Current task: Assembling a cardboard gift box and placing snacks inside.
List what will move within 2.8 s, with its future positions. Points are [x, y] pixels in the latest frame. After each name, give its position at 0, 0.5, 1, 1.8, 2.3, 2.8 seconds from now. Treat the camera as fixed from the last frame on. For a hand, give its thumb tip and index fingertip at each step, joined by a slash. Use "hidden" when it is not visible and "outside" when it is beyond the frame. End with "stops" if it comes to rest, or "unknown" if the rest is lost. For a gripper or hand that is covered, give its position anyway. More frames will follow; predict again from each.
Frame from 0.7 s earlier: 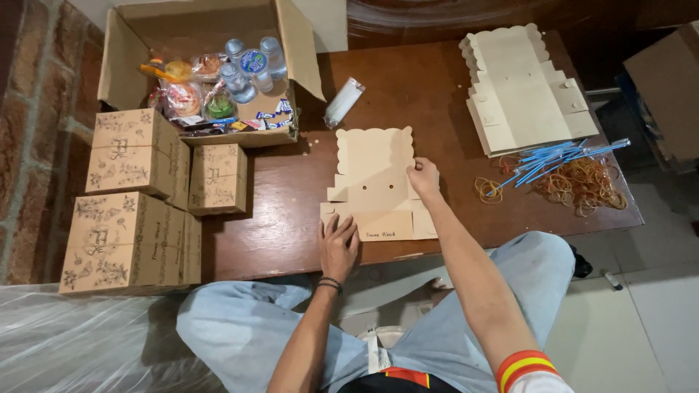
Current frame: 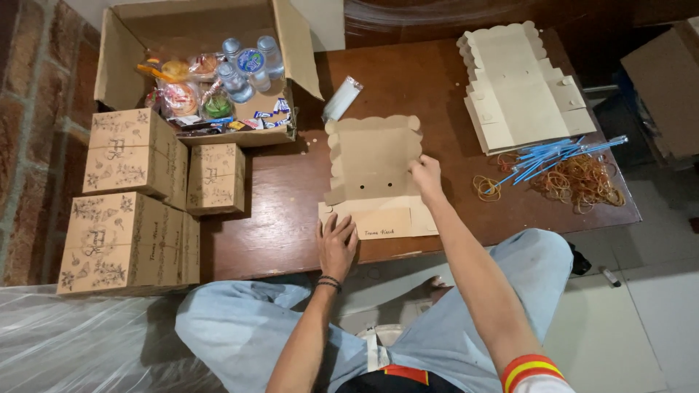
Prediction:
scalloped cardboard gift box blank: [377, 186] [378, 210] [380, 226] [379, 233] stops
right hand: [412, 168]/[414, 170] [412, 193]/[411, 189] [417, 231]/[410, 222] [405, 225]/[409, 208] [389, 216]/[397, 199] [368, 221]/[373, 199]

